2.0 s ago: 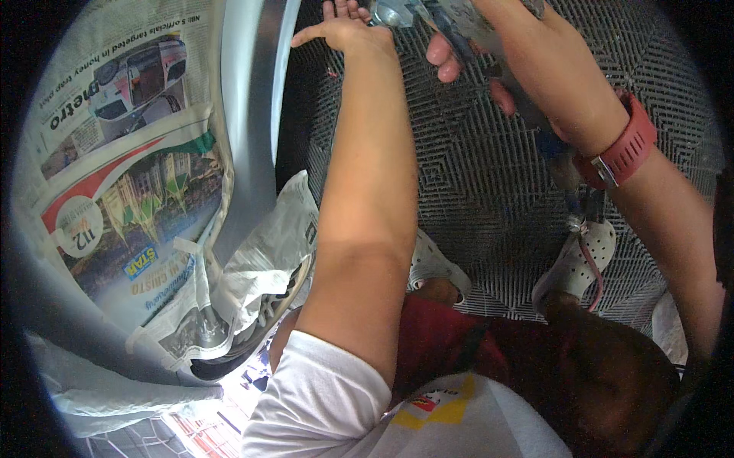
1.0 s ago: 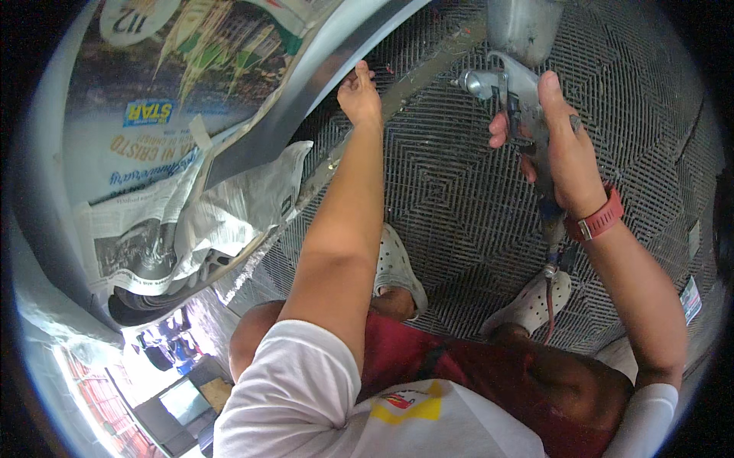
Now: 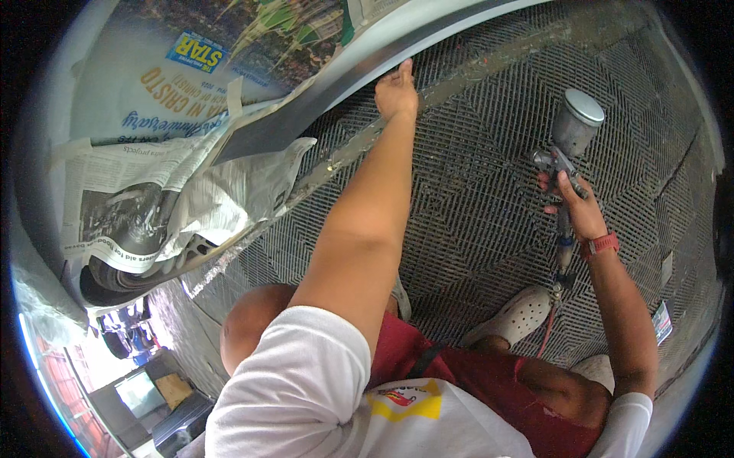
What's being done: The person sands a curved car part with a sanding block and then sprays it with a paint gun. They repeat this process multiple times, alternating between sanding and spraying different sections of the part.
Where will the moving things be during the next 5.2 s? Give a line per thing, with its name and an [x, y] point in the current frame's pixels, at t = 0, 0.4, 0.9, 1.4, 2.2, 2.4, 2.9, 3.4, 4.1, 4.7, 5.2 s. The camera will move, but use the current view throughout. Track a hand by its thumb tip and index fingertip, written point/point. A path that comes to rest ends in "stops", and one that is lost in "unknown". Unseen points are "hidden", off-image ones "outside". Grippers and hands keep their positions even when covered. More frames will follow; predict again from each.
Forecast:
metal paint spray gun with cup and red hose: [560, 166] [549, 162] [550, 161] [554, 159] [541, 145] [536, 147] [542, 156] [550, 154] [541, 155] [537, 155] [549, 153]
left hand: [412, 61]/[408, 79] [366, 83]/[370, 94] [375, 77]/[417, 60] [407, 58]/[446, 52] [331, 105]/[369, 86] [341, 96]/[381, 76] [399, 58]/[430, 60] [370, 70]/[386, 78] [323, 105]/[348, 102] [345, 87]/[369, 88] [352, 80]/[362, 90]
right hand: [563, 172]/[551, 170] [550, 167]/[540, 168] [551, 167]/[559, 168] [554, 164]/[550, 167] [543, 151]/[530, 136] [535, 152]/[521, 135] [543, 164]/[528, 151] [550, 166]/[539, 160] [543, 166]/[526, 157] [541, 167]/[525, 156] [546, 171]/[549, 160]

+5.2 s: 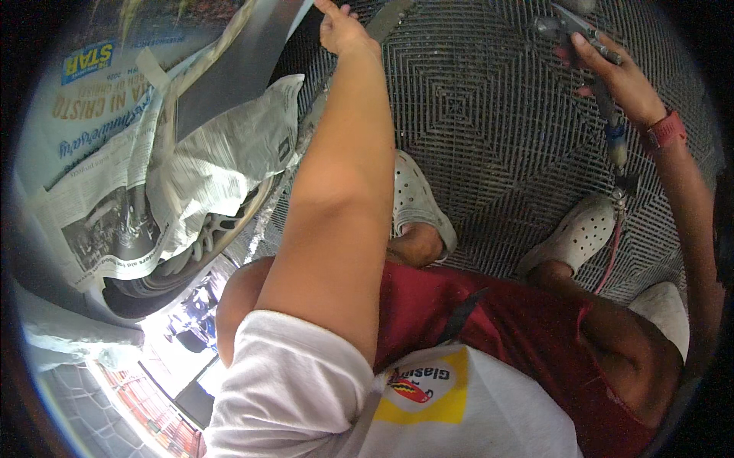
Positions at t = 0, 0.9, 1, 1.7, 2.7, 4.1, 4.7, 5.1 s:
metal paint spray gun with cup and red hose: [579, 31] [616, 51] stops
small dark sanding block: hidden hidden hidden hidden [655, 400] [457, 32] [318, 9] [324, 2]
left hand: [320, 1]/[340, 9] [271, 24]/[314, 12] [270, 26]/[310, 14] [286, 8]/[320, 3] [286, 7]/[322, 2] [330, 1]/[348, 14] [277, 87]/[274, 52] [255, 25]/[228, 19]

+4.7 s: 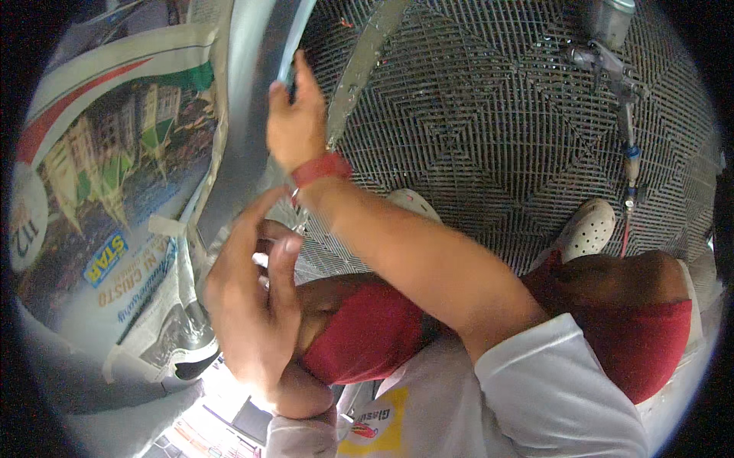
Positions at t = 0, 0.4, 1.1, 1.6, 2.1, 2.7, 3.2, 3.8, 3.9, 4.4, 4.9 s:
small dark sanding block: [291, 80] [295, 69] [310, 65] [298, 89] [286, 106] [308, 33] [309, 41] [322, 28] [303, 64] [287, 96] [313, 83]
left hand: [290, 235]/[273, 198] [259, 241]/[219, 192] [268, 260]/[211, 209] [273, 263]/[206, 208] [272, 250]/[207, 198] [281, 269]/[215, 214] [280, 258]/[219, 200] [271, 256]/[202, 201] [273, 259]/[199, 201] [271, 283]/[199, 218] [272, 279]/[194, 212]
right hand: [276, 84]/[302, 49] [283, 86]/[304, 56] [306, 55]/[314, 50] [304, 72]/[300, 73] [285, 114]/[298, 86] [301, 52]/[324, 21] [302, 51]/[324, 19] [322, 43]/[325, 25] [298, 76]/[307, 55] [284, 98]/[297, 76] [282, 102]/[297, 77]

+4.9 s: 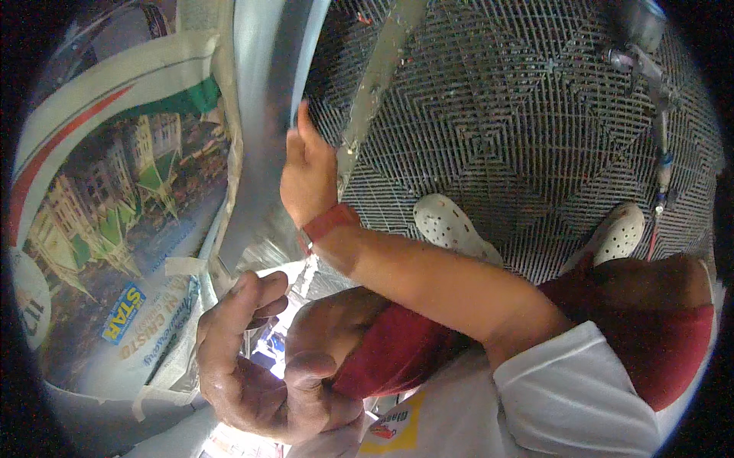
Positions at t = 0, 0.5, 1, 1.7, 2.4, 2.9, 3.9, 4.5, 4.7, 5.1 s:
small dark sanding block: [327, 94] [356, 79] [308, 109] [308, 128] [311, 96] [318, 87] [316, 71] [321, 64] [328, 8] [300, 104]
left hand: [327, 367]/[215, 276] [290, 350]/[204, 271] [304, 372]/[209, 289] [293, 366]/[199, 284] [294, 365]/[199, 283] [289, 363]/[195, 281] [292, 376]/[197, 292] [325, 373]/[208, 272] [311, 339]/[215, 259] [318, 270]/[236, 206]
right hand: [295, 118]/[310, 88] [353, 77]/[364, 63] [302, 104]/[310, 97] [298, 120]/[304, 116] [302, 96]/[307, 90] [306, 86]/[314, 80] [313, 60]/[320, 55] [323, 45]/[329, 43] outside [300, 94]/[305, 92]

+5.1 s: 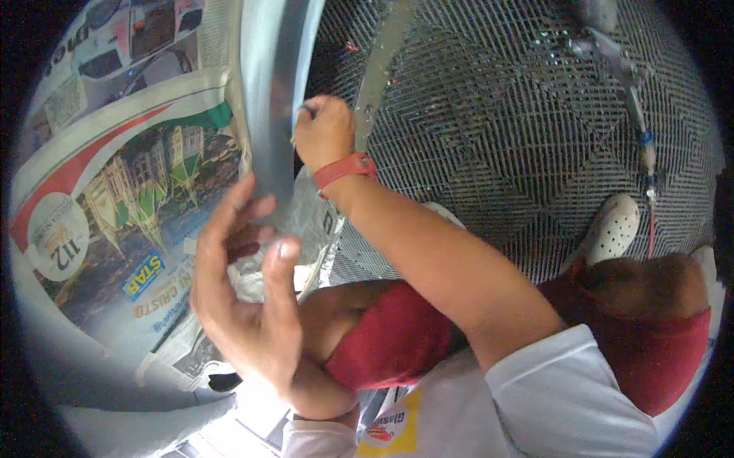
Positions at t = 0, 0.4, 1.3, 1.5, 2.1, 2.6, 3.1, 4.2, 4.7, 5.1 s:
metal paint spray gun with cup and red hose: [606, 48] [606, 48] [606, 48] [606, 48] [606, 48] [609, 54] [609, 54] [614, 18] hidden [650, 70]
small dark sanding block: [303, 120] [418, 63] hidden hidden hidden hidden hidden hidden hidden hidden
left hand: [295, 229]/[241, 184] [384, 94]/[387, 87] [274, 121]/[279, 107] [299, 118]/[289, 121] [300, 14]/outside [282, 126]/[292, 117] [291, 159]/[294, 149] [300, 28]/outside unknown
right hand: [302, 112]/[306, 110] [422, 56]/[423, 51] unknown

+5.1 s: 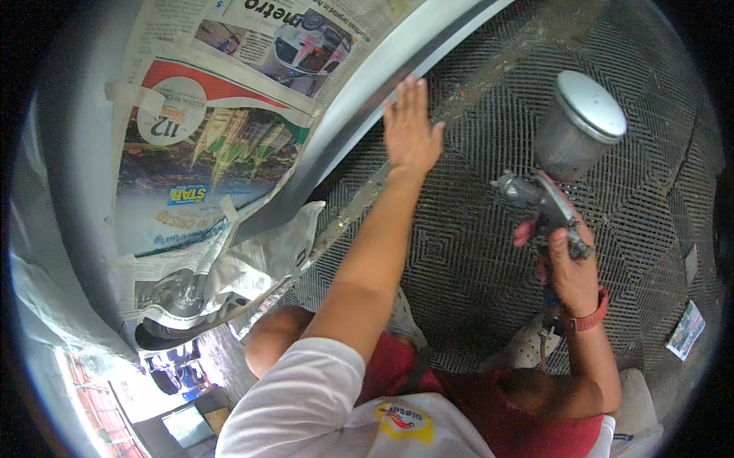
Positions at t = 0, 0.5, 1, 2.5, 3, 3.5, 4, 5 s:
metal paint spray gun with cup and red hose: [548, 204] [543, 239] [552, 244] [495, 300] [495, 300] [493, 294] [500, 275] [369, 284]
left hand: [441, 124]/[417, 83] [358, 199]/[331, 181] [350, 164]/[323, 183] [317, 194]/[311, 187] [331, 190]/[333, 183] [322, 232]/[331, 215] [308, 359]/[316, 360] [375, 199]/[367, 183]
right hand: [559, 228]/[540, 182] [529, 246]/[516, 199] [538, 249]/[523, 200] [509, 288]/[483, 233] [513, 283]/[489, 231] [505, 284]/[479, 233] [515, 274]/[483, 229] [455, 248]/[444, 205]

